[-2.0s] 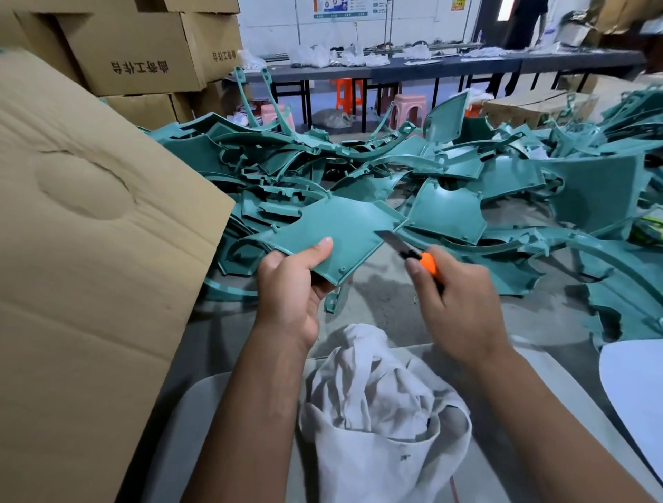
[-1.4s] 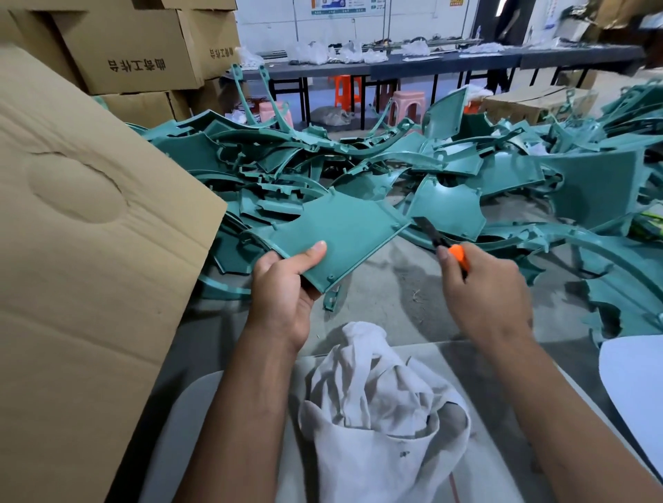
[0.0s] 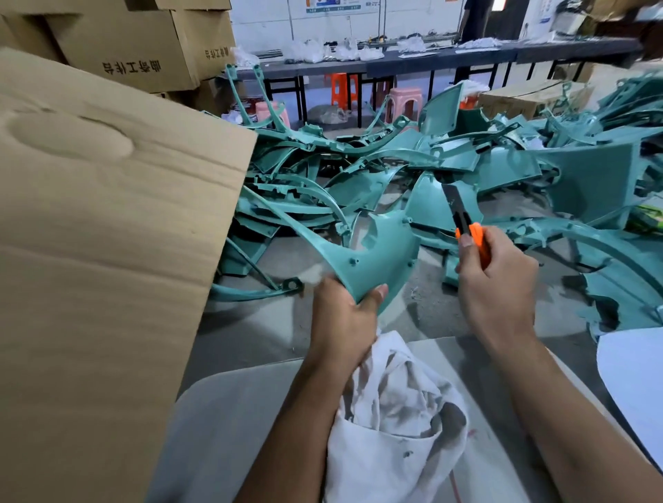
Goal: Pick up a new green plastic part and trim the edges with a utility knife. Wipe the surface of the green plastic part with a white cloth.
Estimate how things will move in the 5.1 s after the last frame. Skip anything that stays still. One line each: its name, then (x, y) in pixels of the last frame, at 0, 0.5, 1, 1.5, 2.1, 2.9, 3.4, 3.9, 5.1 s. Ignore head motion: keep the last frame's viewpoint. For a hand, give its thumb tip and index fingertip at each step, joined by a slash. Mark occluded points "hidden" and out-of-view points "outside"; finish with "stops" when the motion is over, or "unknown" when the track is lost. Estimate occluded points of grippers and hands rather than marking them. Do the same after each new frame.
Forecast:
green plastic part: (375, 259) (387, 256) (358, 258) (360, 257) (373, 265) (330, 231) (307, 230) (347, 242) (428, 228)
orange utility knife: (468, 230) (478, 227) (429, 263) (437, 280) (450, 265) hidden hidden (502, 330) (502, 330)
white cloth: (396, 423) (396, 423) (396, 423) (396, 423) (396, 423) (396, 423) (398, 319) (410, 279) (471, 267)
left hand: (383, 286)/(376, 273) (391, 280)/(383, 267) (364, 285)/(342, 271) (363, 283)/(354, 277) (378, 285)/(378, 285) (325, 248)/(306, 223) (289, 245)/(271, 225) (339, 251)/(321, 233) (423, 269)/(419, 247)
right hand: (468, 232)/(466, 256) (475, 229)/(472, 248) (428, 260)/(425, 280) (433, 271)/(435, 295) (448, 256)/(441, 279) (379, 322)/(367, 285) (409, 273)/(406, 260) (396, 252)/(421, 284) (474, 246)/(484, 251)

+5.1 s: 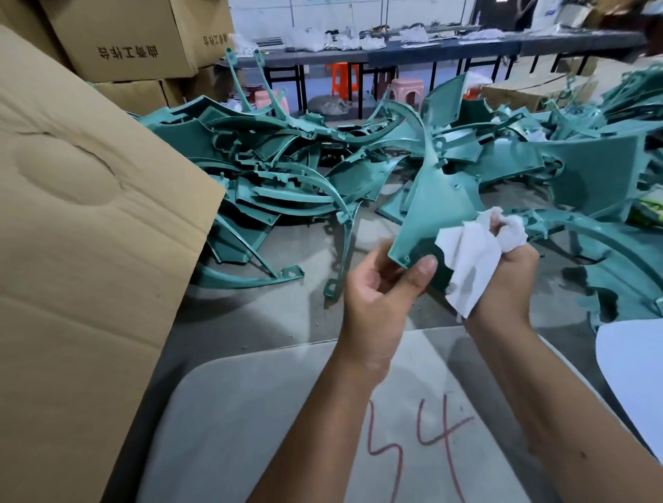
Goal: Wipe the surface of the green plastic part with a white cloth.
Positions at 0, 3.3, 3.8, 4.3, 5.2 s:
green plastic part: (433, 216) hidden (354, 274) (365, 257) (377, 284)
white cloth: (477, 254) (402, 287) (452, 260) (539, 186) (408, 236)
left hand: (427, 257)/(423, 235) (375, 243)/(376, 271) (326, 225)/(315, 272) (339, 237)/(334, 212) (371, 267)/(376, 251)
right hand: (478, 236)/(488, 241) (419, 216)/(409, 209) (477, 207)/(468, 240) (581, 208)/(559, 237) (434, 220)/(417, 231)

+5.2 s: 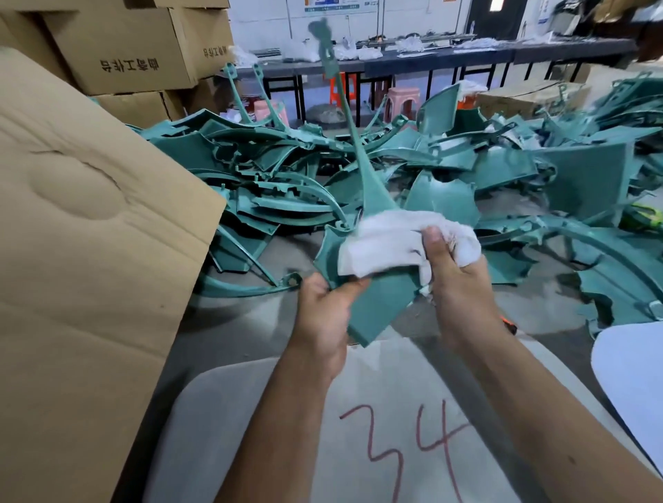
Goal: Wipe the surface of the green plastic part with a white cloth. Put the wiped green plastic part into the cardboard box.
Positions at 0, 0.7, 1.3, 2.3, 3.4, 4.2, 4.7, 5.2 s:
green plastic part: (375, 290) (336, 270) (340, 289) (325, 191) outside hidden hidden hidden
white cloth: (404, 244) (375, 209) (347, 243) (411, 393) stops
green plastic part: (349, 187) (349, 187) (349, 187) (349, 187) (349, 187) (363, 184) (434, 187) (404, 181)
left hand: (369, 274)/(373, 259) (332, 246)/(340, 240) (327, 251)/(337, 246) (273, 156)/(258, 165) unknown
right hand: (429, 227)/(413, 238) (394, 251)/(375, 261) (382, 251)/(368, 284) (376, 183)/(370, 180) outside (379, 239)/(381, 240) (411, 187)/(400, 197) (399, 200)/(397, 202)

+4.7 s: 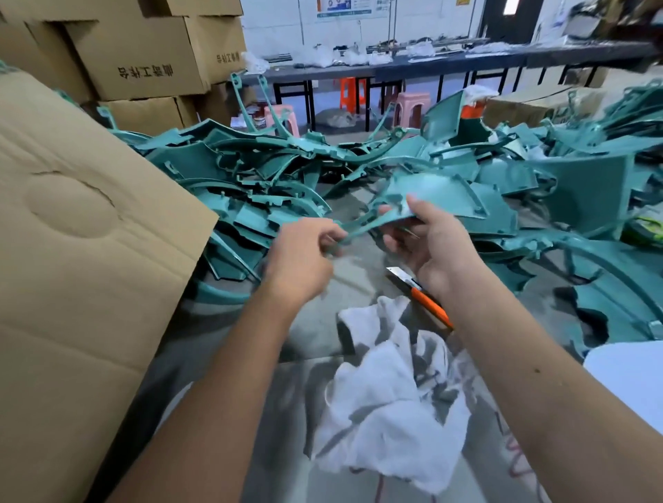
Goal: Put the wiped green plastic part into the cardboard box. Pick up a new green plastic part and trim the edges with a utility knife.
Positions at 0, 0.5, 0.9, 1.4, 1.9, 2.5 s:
orange utility knife: (425, 300) (425, 300) (425, 300) (408, 271) (368, 278) (396, 263)
green plastic part: (427, 199) (396, 193) (377, 212) (310, 286) (309, 296) (322, 299)
left hand: (315, 259)/(348, 243) (336, 248)/(303, 189) (328, 228)/(326, 213) (264, 260)/(282, 272) (278, 258)/(301, 268) (293, 259)/(314, 274)
right hand: (404, 199)/(394, 208) (389, 213)/(389, 214) (342, 275)/(341, 265) (401, 281)/(415, 277) (363, 282)/(389, 302) (389, 263)/(405, 293)

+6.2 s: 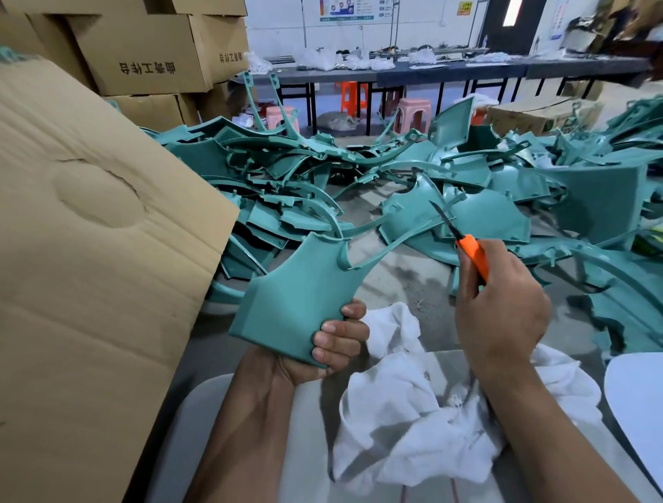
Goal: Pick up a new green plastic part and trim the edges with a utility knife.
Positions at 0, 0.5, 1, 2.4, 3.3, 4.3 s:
orange utility knife: hidden hidden hidden (401, 267) (427, 263) (364, 281)
green plastic part: hidden hidden hidden (366, 266) (314, 282) (335, 270)

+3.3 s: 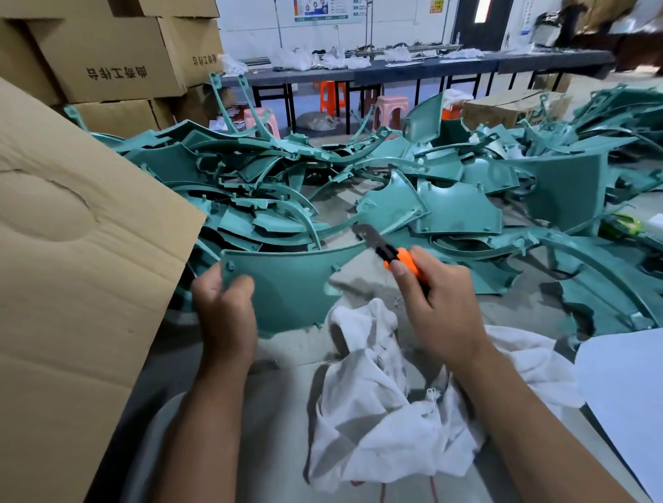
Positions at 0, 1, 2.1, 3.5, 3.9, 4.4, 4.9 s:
orange utility knife: (398, 259) (334, 282) (397, 272) (358, 286) (390, 261) (365, 286) (428, 250)
green plastic part: (285, 285) (303, 272) (296, 229) (312, 221) (310, 230) (311, 223) (312, 229)
left hand: (251, 288)/(266, 279) (275, 280)/(276, 286) (303, 274)/(305, 243) (302, 239)/(307, 249) (298, 248)/(303, 248) (304, 248)/(307, 248) (296, 250)/(301, 245)
right hand: (396, 257)/(413, 284) (337, 284)/(356, 310) (375, 263)/(377, 270) (351, 286)/(379, 308) (384, 263)/(405, 291) (356, 290)/(382, 304) (422, 249)/(436, 281)

